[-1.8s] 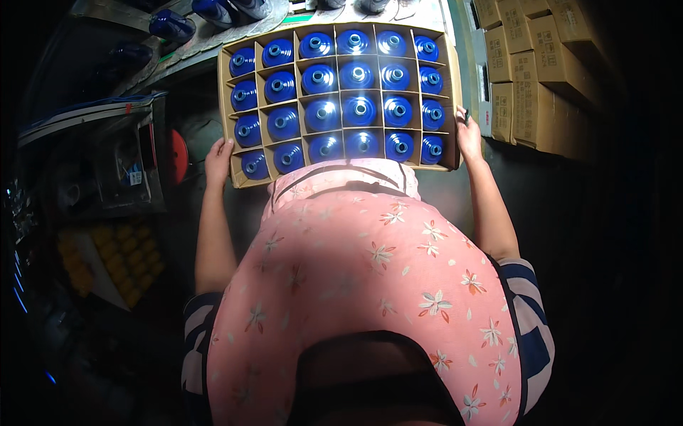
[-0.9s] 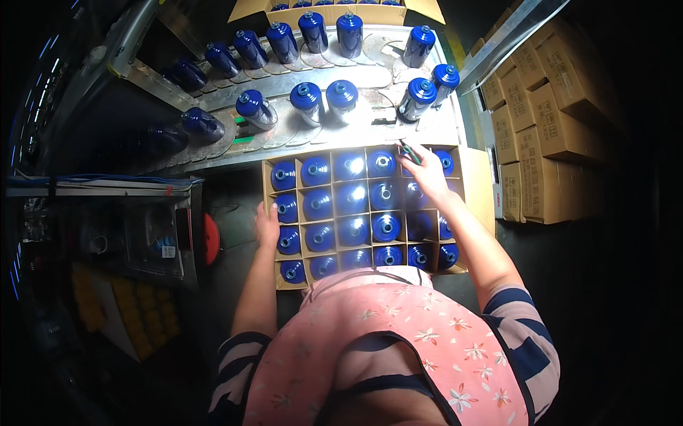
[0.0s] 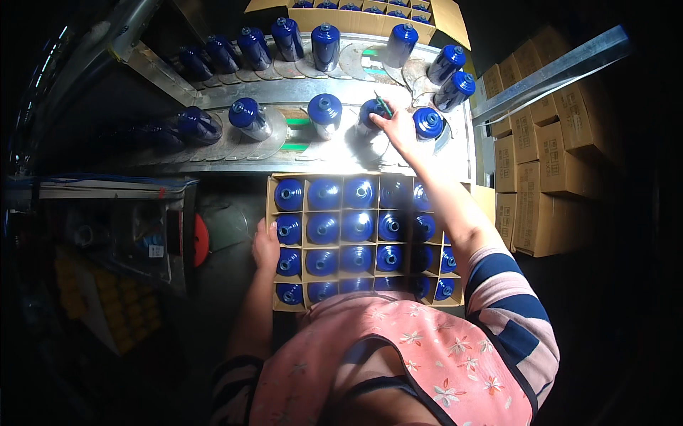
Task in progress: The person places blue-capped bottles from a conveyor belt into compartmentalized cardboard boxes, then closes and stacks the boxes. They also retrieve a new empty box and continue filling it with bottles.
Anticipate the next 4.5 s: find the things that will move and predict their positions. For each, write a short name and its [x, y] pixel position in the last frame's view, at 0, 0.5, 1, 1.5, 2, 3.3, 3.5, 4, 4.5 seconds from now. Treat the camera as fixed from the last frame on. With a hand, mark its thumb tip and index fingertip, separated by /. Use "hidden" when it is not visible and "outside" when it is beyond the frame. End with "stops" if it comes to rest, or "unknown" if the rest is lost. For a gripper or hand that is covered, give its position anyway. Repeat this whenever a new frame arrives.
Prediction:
small green and black cutter: [383, 104] [482, 194] [471, 196] [468, 191] [457, 213] [401, 194] [404, 190] [539, 133] [476, 82]
blue bottle: [393, 192] [393, 192] [393, 192] [393, 192] [393, 192] [407, 191] [413, 190] [532, 121] [458, 84]
blue bottle: [374, 115] [427, 127] stops
blue bottle: [249, 117] [249, 117] [249, 117] [396, 112] [486, 107] stops
blue bottle: [197, 125] [197, 125] [197, 125] [197, 125] [197, 125] [447, 113] [438, 116] [379, 43] [379, 43]
left hand: [273, 224]/[266, 218] [280, 230]/[269, 224] [303, 114]/[293, 96] [364, 116]/[361, 100] [258, 112]/[243, 96] [394, 111]/[389, 98] [393, 116]/[388, 100] [263, 203]/[249, 194] [295, 235]/[267, 218]
right hand: [371, 118]/[378, 102] [474, 198]/[474, 183] [469, 204]/[471, 183] [468, 200]/[471, 180] [449, 213]/[448, 200] [403, 201]/[403, 181] [404, 198]/[402, 186] [517, 124]/[519, 117] [466, 81]/[468, 78]

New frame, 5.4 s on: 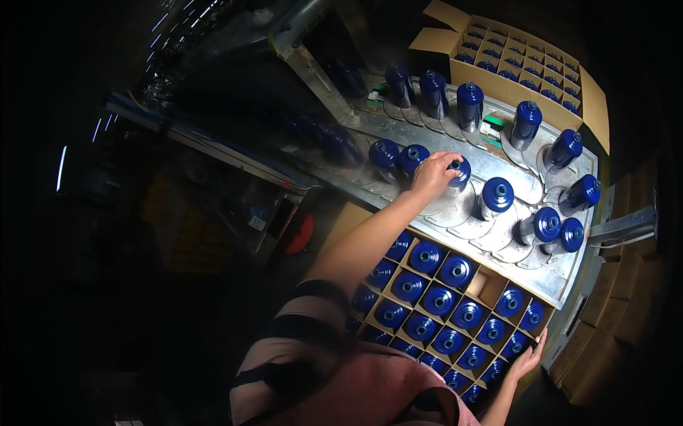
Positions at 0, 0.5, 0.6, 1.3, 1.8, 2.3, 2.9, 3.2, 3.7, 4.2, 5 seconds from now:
open cardboard box with dividers: [443, 314] [447, 315] [445, 309] [441, 302] [446, 304] [435, 304] [427, 301] [427, 301] [427, 301] [427, 301] [434, 301]
small green and black cutter: [535, 344] [534, 350] [531, 339] [530, 338] [531, 342] [528, 346] [526, 344] [525, 344] [522, 341] [470, 173] [536, 342]
blue bottle: [381, 273] [381, 273] [381, 273] [381, 273] [381, 273] [381, 273] [372, 290] [332, 283] [325, 142] [422, 201] [422, 201]
blue bottle: [510, 301] [510, 301] [510, 301] [510, 301] [510, 301] [510, 301] [500, 311] [499, 312] [483, 293] [437, 178] [514, 249]
blue bottle: [456, 173] [482, 136] stops
blue bottle: hidden hidden hidden [356, 151] [385, 162] [513, 148] stops
left hand: [458, 175]/[459, 162] [435, 166]/[433, 145] [431, 165]/[430, 147] [412, 152]/[406, 133] [396, 155]/[392, 142] [367, 253]/[370, 244] [370, 283]/[374, 271] [323, 249]/[324, 233] [335, 132]/[332, 123] [311, 201]/[315, 192] [384, 247]/[386, 231]
right hand: [531, 351]/[547, 331] [530, 351]/[546, 333] [530, 343]/[543, 328] [528, 340]/[541, 324] [526, 348]/[541, 329] [526, 337]/[530, 327] [496, 314]/[508, 301] [498, 311]/[505, 303] [505, 316]/[517, 310] [452, 181]/[459, 175] [531, 335]/[533, 328]

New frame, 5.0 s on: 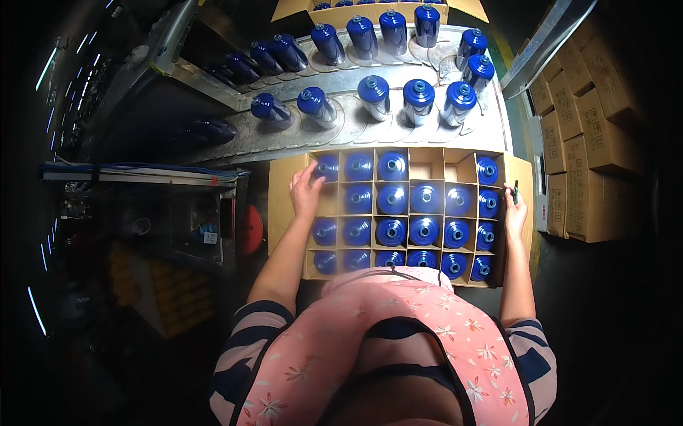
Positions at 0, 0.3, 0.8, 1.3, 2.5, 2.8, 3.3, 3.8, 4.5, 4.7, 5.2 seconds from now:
small green and black cutter: [514, 193] [499, 204] [470, 205] [482, 200] [529, 179] [472, 96] [452, 79] [486, 100] [491, 179] [488, 177] [487, 167]
blue bottle: [327, 167] [324, 172] [249, 115] [281, 93] [357, 89] [371, 78] [459, 98] stops
blue bottle: [488, 203] [488, 203] [467, 201] [472, 193] [479, 146] [429, 74] [438, 72] [455, 70] stops
blue bottle: hidden hidden hidden [324, 78] [324, 78] [324, 78] [373, 70] [392, 79] [432, 110] stops
blue bottle: hidden hidden hidden hidden hidden hidden hidden hidden [260, 120] [260, 120] [292, 98]
left hand: [323, 179]/[317, 164] [322, 176]/[315, 164] [235, 110]/[228, 104] [325, 87]/[317, 71] [361, 95]/[357, 81] [374, 88]/[371, 77] [372, 86]/[365, 70] [387, 92]/[381, 76] [329, 210]/[328, 199] [286, 157]/[278, 145] [286, 93]/[281, 87]
right hand: [505, 188]/[503, 182] [493, 202]/[494, 195] [462, 205]/[465, 195] [474, 203]/[483, 192] [503, 172]/[508, 161] [447, 99]/[453, 90] [440, 84]/[445, 80] [474, 103]/[478, 95] [482, 184]/[487, 171] [481, 185]/[489, 173] [475, 173]/[486, 165]

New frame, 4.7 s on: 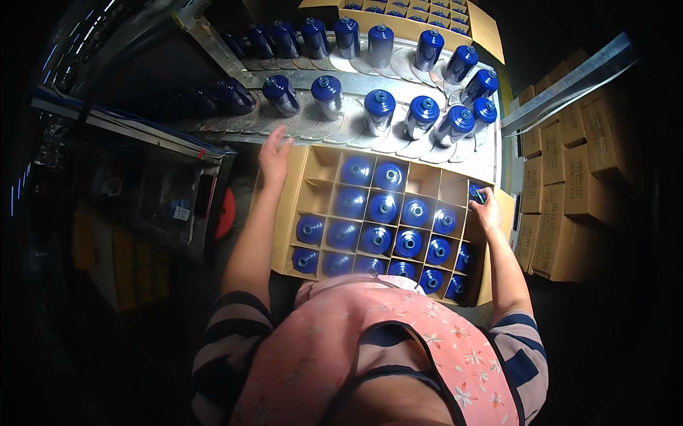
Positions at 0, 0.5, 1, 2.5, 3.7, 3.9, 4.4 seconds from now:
open cardboard box with dividers: [386, 224] [386, 224] [386, 224] [384, 226] [398, 237] [391, 232] [312, 224]
small green and black cutter: [479, 196] [480, 187] [480, 186] [490, 100] [523, 218] [525, 242] [355, 143]
smartphone: hidden hidden hidden hidden [204, 214] [204, 214] [192, 192]
blue bottle: [476, 194] [474, 188] [471, 187] [471, 109] hidden hidden hidden
blue bottle: [281, 95] [308, 83] [391, 90] hidden hidden hidden hidden
left hand: [291, 140]/[284, 126] [301, 78]/[296, 71] [349, 74]/[344, 56] [287, 213]/[279, 203] [312, 242]/[299, 235] [274, 234]/[270, 232] [200, 207]/[183, 203]
right hand: [472, 203]/[481, 193] [468, 190]/[479, 185] [469, 190]/[479, 185] [480, 101]/[486, 95] [507, 238]/[504, 236] [520, 241]/[518, 234] [356, 156]/[355, 140]

